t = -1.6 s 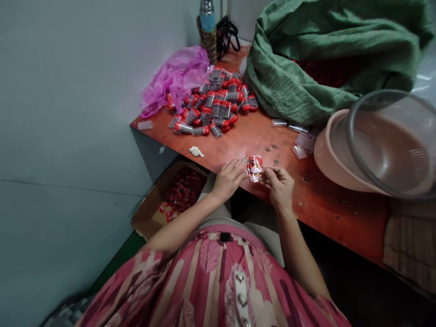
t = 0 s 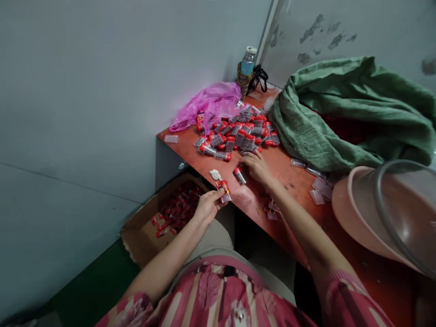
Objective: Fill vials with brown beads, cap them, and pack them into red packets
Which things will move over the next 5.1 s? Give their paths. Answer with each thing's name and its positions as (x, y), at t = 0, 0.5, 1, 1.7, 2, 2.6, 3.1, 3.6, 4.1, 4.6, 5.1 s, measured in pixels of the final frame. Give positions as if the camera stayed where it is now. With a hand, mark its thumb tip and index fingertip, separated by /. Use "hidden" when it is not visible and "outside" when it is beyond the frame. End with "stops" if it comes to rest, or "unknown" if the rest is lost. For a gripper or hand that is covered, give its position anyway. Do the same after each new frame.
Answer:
red printed packet: (223, 191) (225, 190) (228, 189) (258, 195) (265, 192) (265, 192) (270, 192) (273, 195) (276, 199) (270, 200) (265, 199)
red-capped bead vial: (240, 175) (242, 187) (250, 202) (258, 203) (261, 207) (263, 205) (266, 205) (267, 204) (269, 207) (265, 209) (260, 209)
left hand: (224, 189)/(222, 193) (224, 187)/(224, 187) (227, 184)/(228, 186) (257, 192)/(255, 192) (264, 197)/(263, 195) (267, 197)/(261, 198) (268, 200)/(266, 199) (269, 199)/(267, 198) (268, 204)/(268, 205) (267, 207)/(265, 208) (265, 204)/(261, 207)
right hand: (249, 164)/(240, 162) (251, 181)/(251, 178) (250, 204)/(252, 201) (258, 209)/(260, 203) (261, 209)/(261, 206) (263, 211)/(263, 207) (266, 210)/(267, 206) (266, 211)/(267, 206) (269, 213)/(268, 211) (264, 216)/(264, 214) (261, 216)/(263, 211)

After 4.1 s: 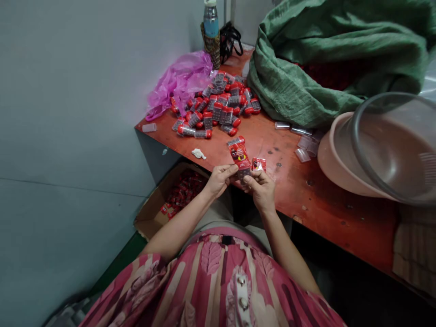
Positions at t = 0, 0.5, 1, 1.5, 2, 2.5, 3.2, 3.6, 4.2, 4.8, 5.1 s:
red printed packet: (240, 159) (237, 162) (233, 162) (231, 164) (230, 166) (223, 168) (196, 177) hidden hidden hidden hidden
red-capped bead vial: (243, 171) (241, 174) (237, 175) (235, 176) (232, 177) (228, 179) (199, 182) hidden hidden hidden hidden
red printed packet: (259, 165) (259, 165) (259, 165) (259, 165) (259, 165) (259, 165) (259, 165) (260, 170) (261, 165) (213, 166) (202, 163)
left hand: (239, 167)/(243, 170) (241, 171)/(243, 174) (240, 169)/(239, 173) (236, 169)/(237, 172) (232, 171)/(233, 176) (223, 169)/(227, 175) (199, 184)/(202, 184) (261, 172)/(262, 163) (257, 170)/(260, 163) (214, 164)/(215, 168) (202, 160)/(203, 164)
right hand: (246, 177)/(247, 176) (242, 181)/(244, 180) (240, 181)/(243, 178) (237, 184)/(240, 180) (235, 185)/(238, 177) (232, 186)/(235, 182) (231, 184)/(236, 179) (271, 179)/(271, 178) (263, 164)/(267, 157) (230, 141)/(240, 144) unknown

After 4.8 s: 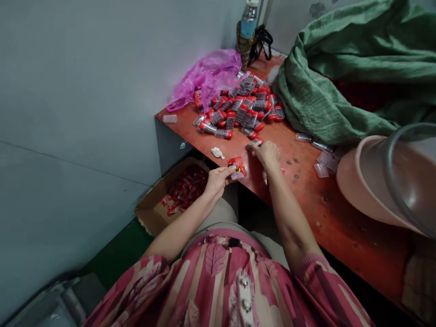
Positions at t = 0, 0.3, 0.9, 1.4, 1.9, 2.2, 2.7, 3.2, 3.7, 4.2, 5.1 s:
red printed packet: (236, 168) (225, 163) (241, 161) (258, 160) (261, 160) (262, 162) (237, 172) hidden hidden hidden hidden
red-capped bead vial: (255, 144) (253, 152) (250, 176) (261, 176) (264, 177) (265, 178) (240, 181) hidden hidden hidden hidden
red printed packet: hidden (276, 177) (276, 177) (276, 177) (276, 177) (276, 177) (276, 177) (276, 177) (279, 178) (258, 167) (226, 160)
red-capped bead vial: (249, 133) (249, 133) (249, 133) (249, 133) (249, 133) (249, 133) (249, 133) (249, 133) (249, 133) (249, 133) (246, 167)
left hand: (238, 166)/(236, 170) (225, 159)/(224, 164) (240, 157)/(239, 161) (261, 165)/(259, 167) (265, 166)/(264, 169) (268, 171)/(265, 174) (241, 181)/(240, 182) (267, 187)/(268, 175) (280, 178)/(285, 176) (259, 166)/(259, 170) (224, 154)/(224, 157)

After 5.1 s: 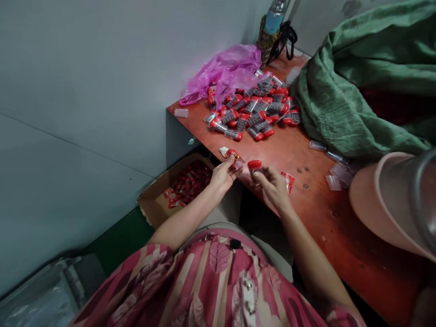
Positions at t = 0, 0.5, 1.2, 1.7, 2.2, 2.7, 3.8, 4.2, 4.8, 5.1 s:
red printed packet: (235, 161) (267, 169) (289, 175) (292, 174) (290, 174) (281, 176) (223, 181) hidden hidden hidden
red-capped bead vial: (255, 171) (267, 181) (272, 184) (273, 185) (271, 184) (265, 183) (219, 183) hidden hidden hidden
red printed packet: (288, 182) (288, 182) (288, 182) (288, 182) (288, 182) (288, 182) (288, 182) (292, 188) (301, 181) (262, 170)
left hand: (234, 155)/(234, 158) (258, 161)/(257, 164) (279, 175)/(275, 177) (281, 178)/(276, 180) (279, 178)/(276, 183) (273, 179)/(268, 183) (218, 183)/(216, 181) (287, 188)/(288, 176) (292, 185)/(295, 176) (262, 170)/(260, 176)
right hand: (256, 172)/(255, 171) (270, 185)/(269, 180) (274, 187)/(272, 186) (276, 186)/(273, 186) (273, 187)/(277, 184) (267, 190)/(274, 189) (259, 190)/(262, 185) (309, 196)/(306, 195) (298, 180)/(302, 173) (267, 161)/(267, 160)

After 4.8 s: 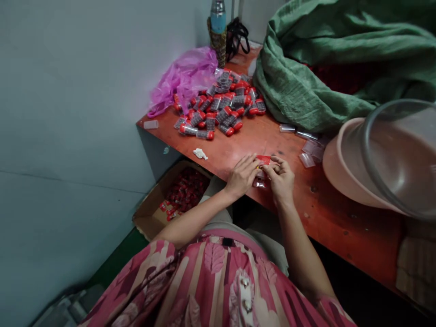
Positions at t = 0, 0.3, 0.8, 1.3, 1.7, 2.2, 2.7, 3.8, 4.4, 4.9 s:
red printed packet: (263, 165) (221, 164) (185, 168) (191, 169) (190, 168) (210, 165) (223, 164) (213, 173) hidden hidden
red-capped bead vial: (205, 134) (205, 134) (199, 133) (229, 147) (228, 150) (227, 173) (234, 175) (225, 178) hidden hidden
red printed packet: hidden (253, 176) (253, 176) (253, 176) (253, 176) (253, 176) (253, 176) (253, 176) (263, 173) (267, 170)
left hand: (260, 172)/(261, 162) (229, 164)/(230, 170) (198, 167)/(200, 171) (202, 170)/(204, 169) (198, 164)/(200, 165) (216, 161)/(218, 163) (233, 165)/(234, 168) (220, 178)/(223, 179) (265, 175)/(268, 166) (263, 172)/(268, 167)
right hand: (265, 165)/(270, 158) (234, 154)/(236, 153) (199, 133)/(195, 132) (236, 146)/(240, 141) (226, 153)/(230, 154) (230, 179)/(232, 176) (235, 180)/(239, 176) (231, 179)/(235, 177) (281, 177)/(281, 177) (268, 167)/(272, 163)

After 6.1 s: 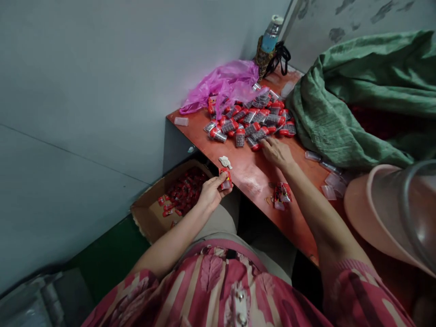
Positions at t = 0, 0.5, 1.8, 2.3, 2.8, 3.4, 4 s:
red printed packet: (225, 179) (231, 177) (261, 179) (267, 182) (258, 178) (236, 182) hidden
red-capped bead vial: (253, 143) (262, 167) (263, 192) (263, 195) (260, 192) (236, 185) hidden
left hand: (226, 174)/(226, 178) (229, 175)/(229, 176) (264, 178)/(261, 182) (272, 192)/(270, 190) (264, 183)/(261, 185) (241, 188)/(243, 188) (287, 195)/(284, 185)
right hand: (266, 147)/(262, 142) (268, 168)/(259, 161) (267, 194)/(274, 190) (267, 197)/(276, 192) (270, 203)/(270, 198) (265, 200)/(270, 195) (309, 208)/(306, 207)

